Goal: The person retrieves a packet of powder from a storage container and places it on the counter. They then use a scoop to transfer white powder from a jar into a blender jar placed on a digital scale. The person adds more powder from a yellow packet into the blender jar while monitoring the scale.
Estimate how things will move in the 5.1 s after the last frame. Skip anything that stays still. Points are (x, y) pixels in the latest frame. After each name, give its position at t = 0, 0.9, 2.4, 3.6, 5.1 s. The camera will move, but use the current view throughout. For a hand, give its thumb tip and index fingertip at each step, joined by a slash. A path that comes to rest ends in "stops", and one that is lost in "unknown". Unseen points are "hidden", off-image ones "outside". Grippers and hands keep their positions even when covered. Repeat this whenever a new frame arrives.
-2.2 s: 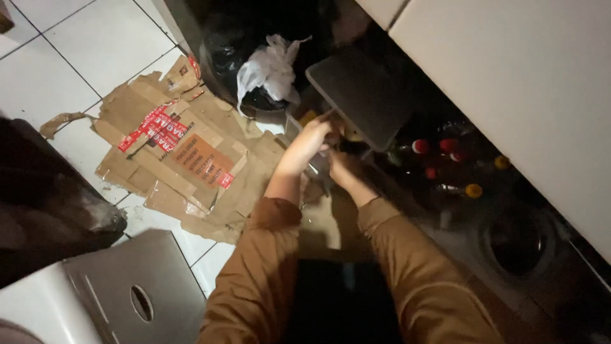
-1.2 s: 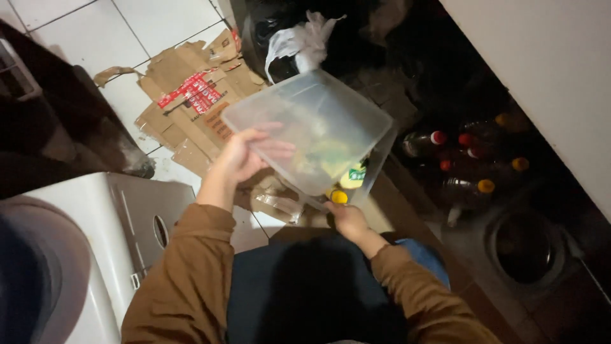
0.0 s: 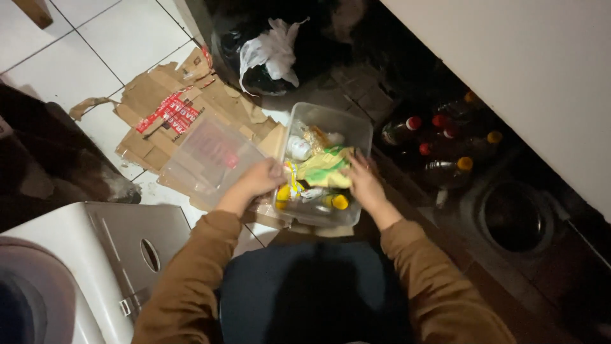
large yellow-green powder bag: (325, 168) (246, 146) (266, 167) hidden hidden
small bright yellow packet: (288, 183) (290, 185) (220, 125) (220, 125) hidden
left hand: (292, 182)/(282, 172) (231, 159)/(235, 148) (234, 164)/(249, 153) unknown
right hand: (346, 180)/(340, 168) (293, 192)/(301, 187) (331, 185)/(326, 180) outside/(438, 288) unknown

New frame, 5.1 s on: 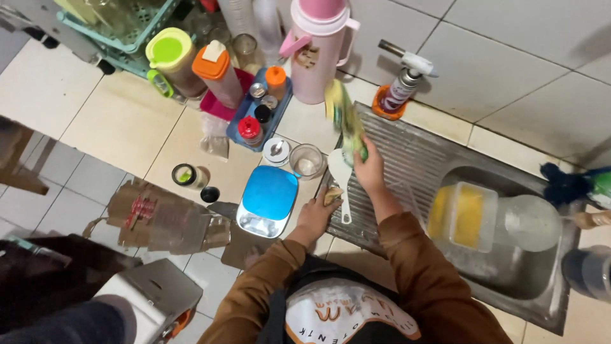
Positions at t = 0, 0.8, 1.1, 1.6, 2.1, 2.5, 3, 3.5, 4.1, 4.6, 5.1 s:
small orange-red sachet: (332, 196) (327, 202) (327, 202) (327, 202) (327, 202) (327, 202) (330, 205) stops
small clear blender jar: (306, 161) (272, 184) stops
black-rimmed glass powder jar: (189, 176) (189, 176) (189, 176) (189, 176) (189, 176) (189, 176) (189, 176) (189, 176) (180, 176) (251, 153) (379, 30)
small green scoop: (184, 176) (184, 176) (184, 176) (184, 176) (184, 176) (184, 176) (184, 176) (184, 176) (183, 176) (253, 155) (378, 33)
left hand: (325, 216)/(341, 204) (256, 256)/(270, 233) (254, 252)/(273, 232) (251, 259)/(266, 230) (252, 258)/(266, 241) (278, 241)/(291, 232) (318, 224)/(328, 214) (234, 193)/(207, 179) (197, 183)/(183, 161) (267, 172)/(262, 134) (399, 53)/(389, 8)
right hand: (356, 149)/(366, 138) (262, 199)/(257, 164) (254, 201)/(262, 166) (279, 205)/(292, 181) (300, 223)/(304, 211) (315, 219)/(317, 212) (353, 190)/(357, 176) (310, 175)/(302, 172) (192, 200)/(183, 192) (334, 111)/(338, 93) outside

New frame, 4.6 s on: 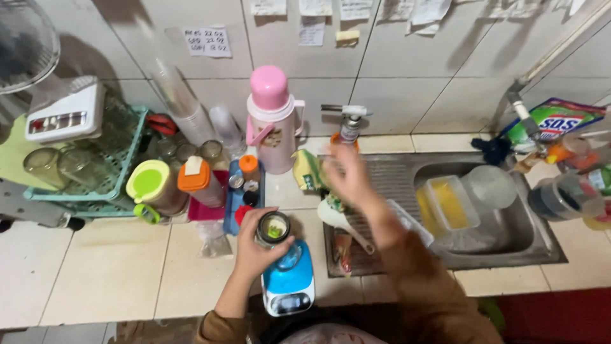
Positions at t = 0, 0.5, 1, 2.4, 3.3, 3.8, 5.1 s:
black-rimmed glass powder jar: (273, 229) (330, 99) (340, 82) (305, 182) (252, 304) (279, 313) (241, 288)
small green scoop: (274, 231) (330, 101) (339, 83) (309, 184) (262, 301) (288, 312) (288, 259)
left hand: (293, 239)/(275, 209) (352, 108)/(330, 84) (358, 92)/(342, 68) (323, 194)/(307, 163) (264, 316)/(253, 286) (283, 327)/(281, 295) (260, 293)/(238, 271)
right hand: (323, 166)/(320, 152) (356, 53)/(347, 34) (366, 43)/(348, 35) (334, 164)/(328, 160) (262, 305)/(255, 299) (291, 312)/(295, 317) (305, 263)/(304, 260)

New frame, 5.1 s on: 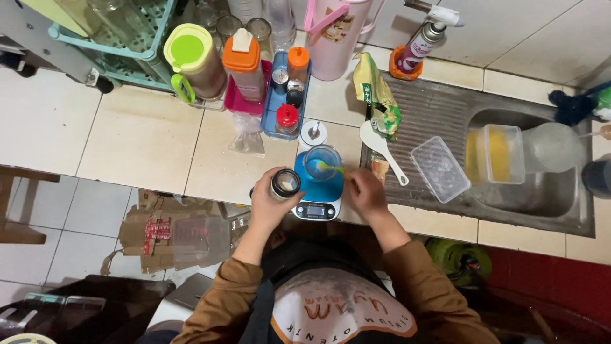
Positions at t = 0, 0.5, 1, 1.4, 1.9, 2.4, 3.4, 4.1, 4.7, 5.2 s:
black-rimmed glass powder jar: (284, 184) (287, 182) (285, 177) (301, 176) (316, 164) (319, 161) (316, 160) (319, 160) (311, 159) (316, 159)
small green scoop: (331, 168) (333, 165) (337, 163) (343, 166) (353, 168) (336, 160) (332, 168) (317, 162) (338, 169) (315, 161)
left hand: (304, 193)/(284, 167) (306, 195)/(286, 167) (305, 187)/(285, 172) (305, 200)/(293, 166) (304, 181)/(309, 149) (315, 181)/(311, 147) (306, 180)/(308, 144) (311, 181)/(313, 146) (304, 179)/(305, 143) (310, 178)/(310, 142)
right hand: (349, 177)/(348, 173) (347, 179)/(347, 179) (351, 177)/(352, 177) (355, 176)/(358, 176) (360, 176)/(362, 174) (342, 164)/(343, 163) (349, 172)/(345, 171) (335, 168)/(336, 169) (357, 172)/(356, 174) (335, 165)/(334, 168)

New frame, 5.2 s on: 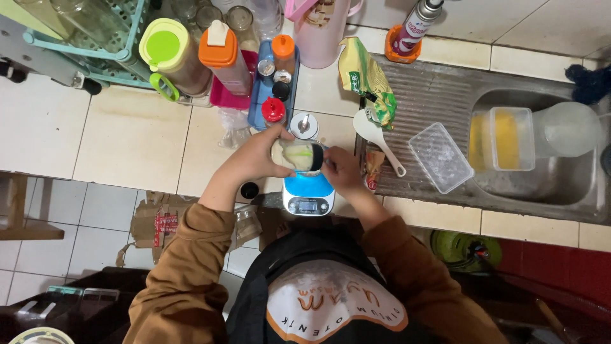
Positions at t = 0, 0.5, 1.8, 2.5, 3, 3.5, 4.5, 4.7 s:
small green scoop: (304, 155) (307, 156) (330, 163) (319, 160) (303, 151) (324, 159) (307, 158) (308, 161)
right hand: (324, 158)/(323, 162) (325, 154)/(321, 155) (350, 171)/(347, 168) (336, 160)/(334, 162) (327, 162)/(327, 157) (342, 158)/(339, 156) (323, 160)/(322, 159) (328, 159)/(327, 159)

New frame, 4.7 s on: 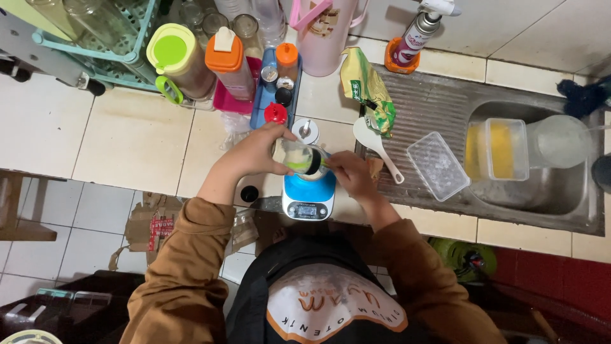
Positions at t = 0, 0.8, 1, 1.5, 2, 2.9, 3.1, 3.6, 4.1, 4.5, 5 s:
small green scoop: (309, 164) (316, 165) (330, 166) (305, 160) (330, 160) (310, 158) (306, 164) (314, 158) (325, 164) (308, 160) (324, 159)
right hand: (329, 163)/(328, 163) (336, 168)/(337, 170) (343, 167)/(345, 169) (327, 163)/(325, 158) (348, 164)/(346, 163) (335, 164)/(334, 163) (331, 165)/(329, 165) (336, 165)/(337, 166) (341, 165)/(343, 167) (331, 166)/(331, 165) (335, 159)/(336, 162)

